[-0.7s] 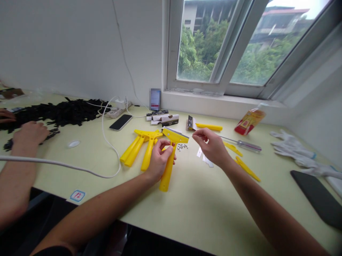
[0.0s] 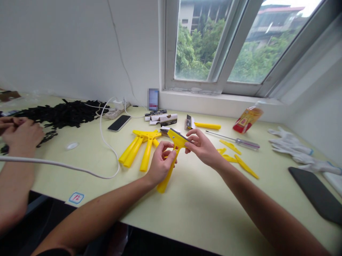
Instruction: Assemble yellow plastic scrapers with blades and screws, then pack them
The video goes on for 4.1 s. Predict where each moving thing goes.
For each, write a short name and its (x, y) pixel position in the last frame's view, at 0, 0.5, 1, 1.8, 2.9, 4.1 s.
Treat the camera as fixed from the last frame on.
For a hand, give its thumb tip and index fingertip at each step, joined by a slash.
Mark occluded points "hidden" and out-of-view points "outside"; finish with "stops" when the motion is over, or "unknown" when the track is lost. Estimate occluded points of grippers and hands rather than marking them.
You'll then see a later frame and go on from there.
purple-handled screwdriver: (236, 141) (236, 141) (236, 141) (236, 141) (236, 141) (223, 136)
yellow plastic scraper: (172, 158) (171, 152) (170, 163) (171, 166) (169, 167) (171, 164)
left hand: (178, 151)/(173, 149) (178, 152)/(183, 143) (178, 147)/(177, 141) (179, 150)/(178, 144) stops
right hand: (185, 143)/(188, 138) (190, 137)/(187, 136) (188, 147)/(187, 149) (185, 145)/(183, 145) (185, 145)/(184, 146) (224, 136)/(220, 128)

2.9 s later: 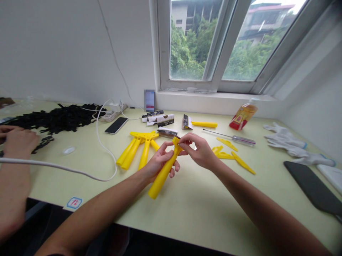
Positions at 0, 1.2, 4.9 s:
purple-handled screwdriver: (232, 138) (219, 134) (212, 130)
yellow plastic scraper: (166, 167) (168, 164) (162, 161)
left hand: (175, 151)/(174, 146) (177, 151)/(174, 144) (173, 146)/(166, 140)
right hand: (181, 145)/(180, 145) (220, 134)/(216, 126) (230, 130)/(231, 107)

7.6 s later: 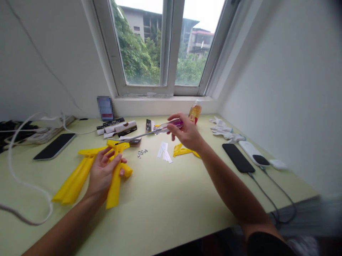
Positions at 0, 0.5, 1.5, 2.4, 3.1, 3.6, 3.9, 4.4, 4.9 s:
purple-handled screwdriver: (156, 131) (170, 126) (187, 171) (182, 171) stops
yellow plastic scraper: (116, 173) (124, 173) (145, 134) (171, 127) (150, 125) (145, 110) (147, 115) (156, 106) (149, 101)
printed cardboard sleeve: (132, 142) (132, 142) (132, 142) (131, 142) (135, 138) (136, 133) (143, 130) (155, 126) (148, 117)
left hand: (126, 155)/(116, 147) (130, 157)/(120, 147) (149, 127)/(152, 122) (117, 140)/(120, 138) (132, 138)/(136, 136) (140, 125)/(144, 129) (134, 113)/(144, 122) (144, 122)/(149, 114) (138, 116)/(136, 106)
right hand: (169, 126)/(169, 121) (179, 116)/(180, 115) (201, 169)/(196, 163) (172, 132)/(172, 128) (152, 131)/(154, 130) (144, 119)/(145, 113) (149, 122)/(147, 116) (157, 114)/(153, 108) (183, 102)/(178, 92)

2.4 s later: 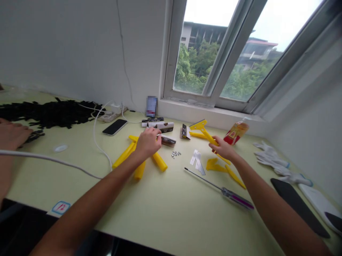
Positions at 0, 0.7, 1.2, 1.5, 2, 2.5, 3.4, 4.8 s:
yellow plastic scraper: (210, 139) (197, 132) (208, 119) (202, 123) (218, 118) (214, 112) (190, 147) (200, 137)
printed cardboard sleeve: (167, 141) (169, 138) (177, 135) (184, 134) (200, 133) (199, 123) (207, 139) (188, 135)
left hand: (161, 136)/(163, 135) (169, 138)/(172, 137) (186, 129)/(186, 133) (184, 118)/(189, 127) (195, 128)/(199, 122) (192, 122)/(189, 112) (199, 140)/(200, 121) (189, 135)/(186, 134)
right hand: (209, 144)/(208, 140) (194, 137)/(194, 137) (198, 126)/(198, 120) (197, 129)/(196, 123) (211, 124)/(206, 117) (244, 120)/(239, 108) (214, 125)/(208, 121) unknown

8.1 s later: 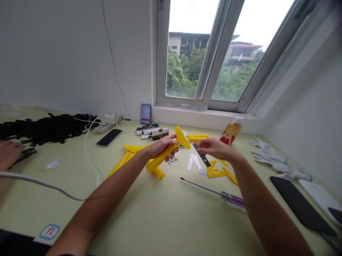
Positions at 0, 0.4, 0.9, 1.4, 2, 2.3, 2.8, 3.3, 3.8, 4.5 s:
yellow plastic scraper handle: (166, 153) (172, 160) (172, 163) (168, 164) (164, 162) (166, 164) (167, 165) (167, 165) (168, 166) (170, 170)
metal scraper blade: (202, 155) (195, 146) (194, 147) (186, 147) (181, 143) (182, 145) (183, 148) (184, 149) (183, 150) hidden
yellow plastic clamp plate: hidden hidden hidden hidden (219, 158) (212, 141) (201, 138) (211, 141) (202, 145) (184, 151)
left hand: (178, 144)/(183, 140) (185, 151)/(191, 147) (191, 154)/(191, 152) (190, 150)/(185, 151) (184, 145)/(179, 146) (185, 148)/(180, 148) (184, 151)/(181, 150) (183, 145)/(182, 150) (177, 140)/(180, 149) (176, 138)/(182, 149)
right hand: (197, 151)/(199, 152) (191, 142)/(191, 133) (189, 143)/(189, 133) (196, 140)/(192, 135) (217, 157)/(217, 155) (212, 140)/(211, 141) (204, 141)/(201, 132) (209, 137)/(208, 134) (198, 138)/(199, 136) (185, 148)/(183, 146)

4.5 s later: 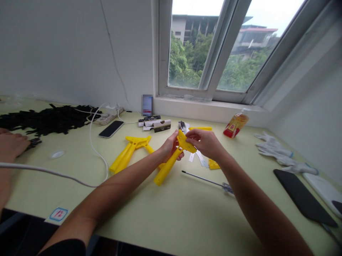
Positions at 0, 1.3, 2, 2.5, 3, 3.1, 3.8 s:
yellow plastic scraper handle: (172, 161) (171, 157) (168, 151) (158, 140) (155, 139) (156, 139) (167, 156)
metal scraper blade: hidden (188, 135) (186, 131) (176, 122) (170, 118) (171, 118) hidden
yellow plastic clamp plate: (186, 143) (187, 141) (184, 136) (173, 124) (167, 121) (169, 121) (185, 138)
small metal screw: hidden hidden hidden hidden hidden (172, 154) (185, 136)
left hand: (178, 129)/(184, 140) (191, 139)/(187, 142) (191, 138)/(184, 139) (176, 126)/(173, 128) (171, 121)/(169, 124) (172, 122)/(170, 124) (192, 140)/(189, 141)
right hand: (188, 140)/(185, 137) (188, 140)/(187, 140) (187, 139)/(189, 141) (186, 136)/(184, 139) (173, 155)/(173, 157) (173, 156)/(173, 158) (185, 137)/(185, 137)

